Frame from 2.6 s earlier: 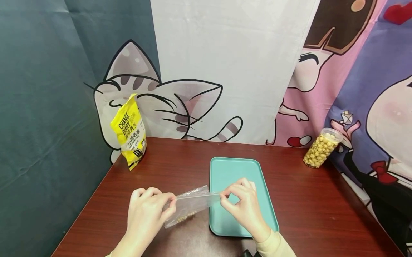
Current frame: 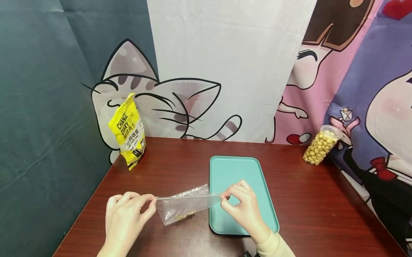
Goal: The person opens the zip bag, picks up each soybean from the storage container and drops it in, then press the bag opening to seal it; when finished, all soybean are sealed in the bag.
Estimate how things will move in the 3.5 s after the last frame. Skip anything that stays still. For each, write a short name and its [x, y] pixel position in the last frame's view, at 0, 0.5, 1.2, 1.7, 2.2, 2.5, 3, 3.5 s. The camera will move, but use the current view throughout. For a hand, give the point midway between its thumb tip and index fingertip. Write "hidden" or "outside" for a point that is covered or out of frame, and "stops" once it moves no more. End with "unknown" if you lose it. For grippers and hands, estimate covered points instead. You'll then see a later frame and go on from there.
clear zip bag with soybeans: [185, 206] [185, 206] [180, 202] [177, 212] [180, 200] [181, 197] [183, 193] hidden
left hand: [150, 201] [148, 201] [136, 181] [138, 179] [147, 161] [154, 158] [161, 160] unknown
right hand: [223, 200] [223, 198] [226, 179] [219, 182] [209, 164] [206, 159] [206, 161] unknown

